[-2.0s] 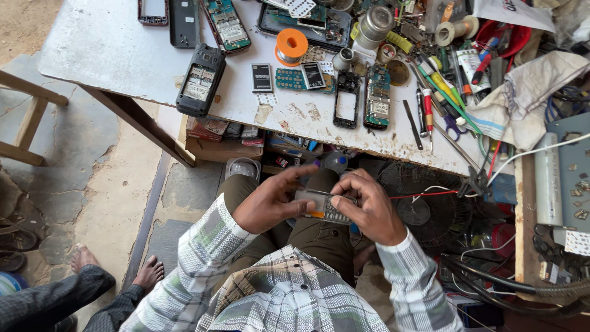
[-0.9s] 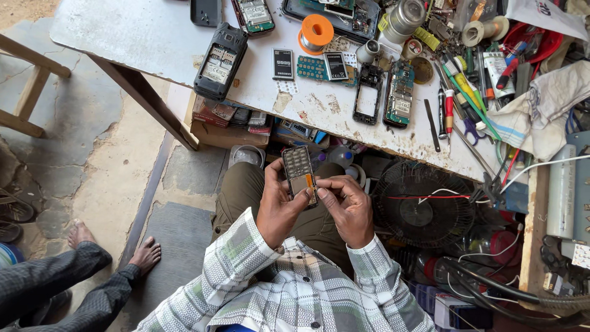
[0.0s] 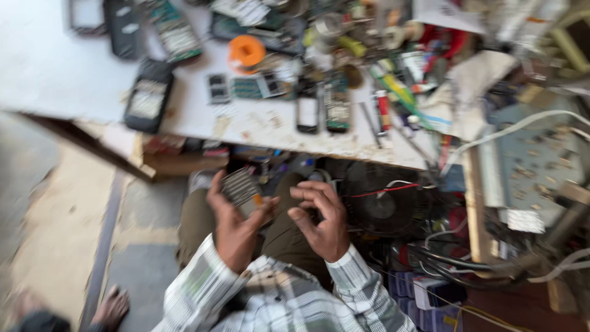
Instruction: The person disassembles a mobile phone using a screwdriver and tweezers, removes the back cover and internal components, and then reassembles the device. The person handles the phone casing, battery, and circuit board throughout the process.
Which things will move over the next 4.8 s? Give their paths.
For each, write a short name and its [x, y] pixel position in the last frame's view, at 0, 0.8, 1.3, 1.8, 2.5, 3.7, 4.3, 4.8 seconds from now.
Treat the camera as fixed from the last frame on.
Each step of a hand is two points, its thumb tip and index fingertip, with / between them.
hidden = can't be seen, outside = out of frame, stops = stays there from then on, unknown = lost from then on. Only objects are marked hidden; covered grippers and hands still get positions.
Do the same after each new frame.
phone front casing with keypad and orange tape: [244, 192] [269, 120] [262, 96] [268, 94] stops
metal tweezers: [415, 148] [356, 117] [316, 96] [309, 92] stops
left hand: [265, 207]/[226, 173] [284, 133]/[246, 86] [278, 112]/[225, 62] [283, 113]/[238, 46] [283, 116]/[242, 46] stops
right hand: [296, 207]/[300, 196] [439, 127]/[451, 114] [302, 109]/[306, 94] [298, 105]/[301, 88] stops

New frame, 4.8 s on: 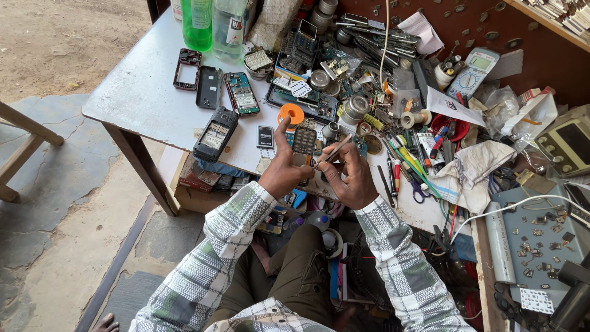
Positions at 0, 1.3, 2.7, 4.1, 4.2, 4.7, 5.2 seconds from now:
phone front casing with keypad and orange tape: [303, 150] [303, 150] [304, 151] [304, 157] [305, 157] [318, 162] [319, 161]
metal tweezers: [334, 150] [334, 150] [334, 150] [411, 203] [417, 207] stops
green toothbrush: [418, 172] [418, 172] [418, 172] [411, 166] [370, 188] [349, 196] [352, 195]
left hand: [313, 169]/[289, 112] [312, 169]/[288, 112] [311, 170]/[288, 114] [318, 173]/[291, 128] [322, 172]/[291, 127] [327, 180]/[297, 134] [331, 182]/[298, 136]
right hand: [323, 163]/[328, 149] [321, 162]/[327, 148] [323, 163]/[328, 149] [414, 177]/[410, 170] [373, 207]/[372, 197] [345, 214]/[347, 201] [348, 213]/[351, 201]

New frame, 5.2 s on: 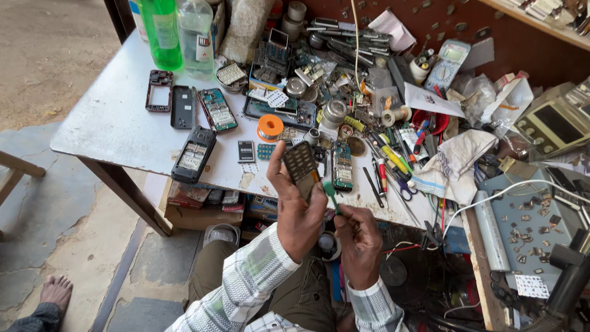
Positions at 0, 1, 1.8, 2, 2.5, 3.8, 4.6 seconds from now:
phone front casing with keypad and orange tape: [303, 170] [302, 171] [304, 196] [346, 284] [305, 277] [288, 194] [284, 193]
green toothbrush: [336, 205] [334, 205] [413, 173] stops
left hand: [318, 189]/[279, 147] [315, 190]/[277, 148] [321, 219]/[285, 162] [340, 288]/[312, 213] [304, 304]/[285, 222] [253, 255]/[261, 236] [251, 261]/[250, 224]
right hand: [339, 217]/[341, 205] [336, 221]/[339, 207] [420, 174]/[428, 162] [407, 193]/[414, 180] [328, 244]/[314, 229] [286, 219]/[311, 202] [332, 191]/[364, 171]

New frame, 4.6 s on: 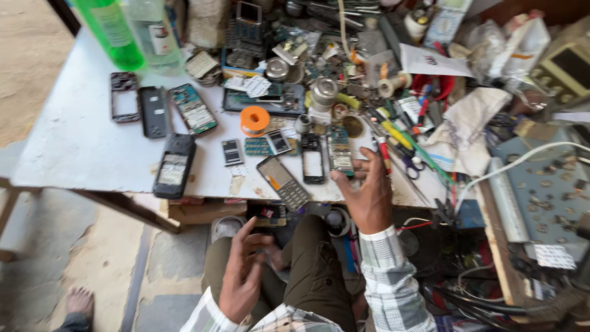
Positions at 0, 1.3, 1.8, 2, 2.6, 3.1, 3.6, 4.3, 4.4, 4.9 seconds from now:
phone front casing with keypad and orange tape: [283, 183] [283, 192] [280, 199] [279, 222] [269, 233] stops
teal circuit board with silver SIM slots: [339, 150] [364, 151] [358, 156] [355, 163] [302, 241] [298, 241] [299, 239] [298, 237] [298, 237] [308, 231]
left hand: [258, 257]/[252, 220] [287, 206]/[248, 192] [288, 212]/[254, 192] [288, 233]/[271, 201] [285, 243]/[244, 203] [282, 242]/[243, 207] [284, 240]/[246, 206] [283, 240]/[246, 208] stops
right hand: [333, 174]/[364, 149] [360, 177]/[393, 157] [353, 183]/[390, 161] [352, 192]/[389, 168] [313, 274]/[344, 237] [310, 274]/[336, 235] [311, 274]/[335, 236] [310, 270]/[332, 235] [309, 270]/[331, 234] [331, 247]/[318, 236]

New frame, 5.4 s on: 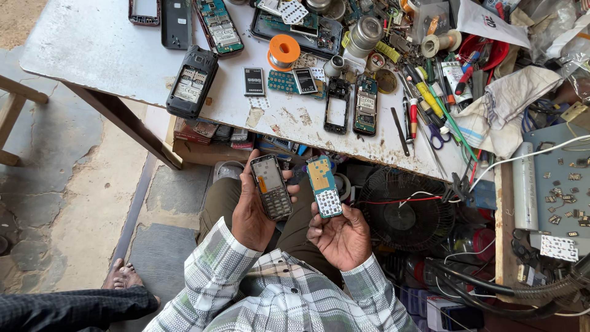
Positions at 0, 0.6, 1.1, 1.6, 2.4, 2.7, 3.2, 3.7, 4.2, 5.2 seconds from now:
phone front casing with keypad and orange tape: [271, 186] [273, 190] [265, 190] [266, 191] [272, 193] [272, 194] [270, 195] [277, 191] [319, 137] [347, 112]
teal circuit board with silver SIM slots: [324, 186] [294, 134] [273, 114] stops
teal circuit board with chips: [366, 105] [366, 105] [366, 105] [366, 105] [366, 105] [366, 107] [369, 111] [375, 115] [379, 115] [387, 117]
left hand: [240, 175]/[257, 150] [237, 179]/[258, 154] [229, 180]/[250, 155] [232, 179]/[251, 154] [241, 179]/[259, 157] [241, 181]/[260, 158] [238, 183]/[257, 159] [251, 179]/[266, 154] [339, 136]/[330, 119] [365, 112]/[357, 99]
right hand: [347, 205]/[325, 199] [315, 159]/[320, 137] [332, 130]/[343, 109] [361, 122]/[382, 77] [390, 135]/[399, 103] [367, 102]/[371, 90] [380, 99]/[376, 95] [389, 105]/[378, 99] [389, 99]/[380, 95] [387, 106]/[379, 95]

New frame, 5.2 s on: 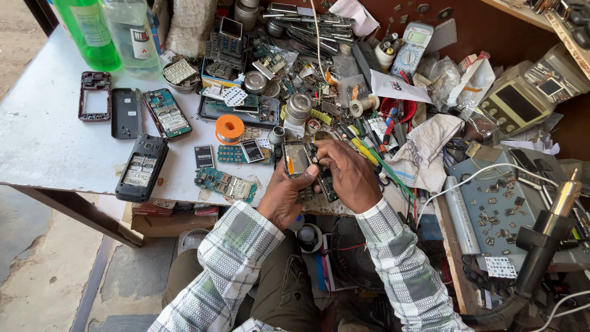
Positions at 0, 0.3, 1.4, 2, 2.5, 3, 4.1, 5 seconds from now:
metal tweezers: [380, 197] [380, 197] [380, 197] [380, 197] [374, 190] [381, 178] [377, 171] [321, 160]
teal circuit board with chips: [324, 175] [324, 175] [325, 175] [322, 168] [319, 165] [319, 167] [320, 166] [325, 171]
left hand: [314, 167]/[306, 156] [311, 165]/[305, 154] [311, 170]/[301, 156] [313, 176]/[303, 162] [310, 176]/[302, 160] [309, 177]/[301, 161] [309, 178]/[301, 165] [318, 178]/[311, 168]
right hand: [331, 160]/[322, 152] [323, 157]/[320, 147] [330, 198]/[338, 183] [340, 194]/[335, 178] [374, 202]/[381, 192] [367, 180]/[372, 172] [365, 177]/[368, 165] [341, 162]/[331, 153]

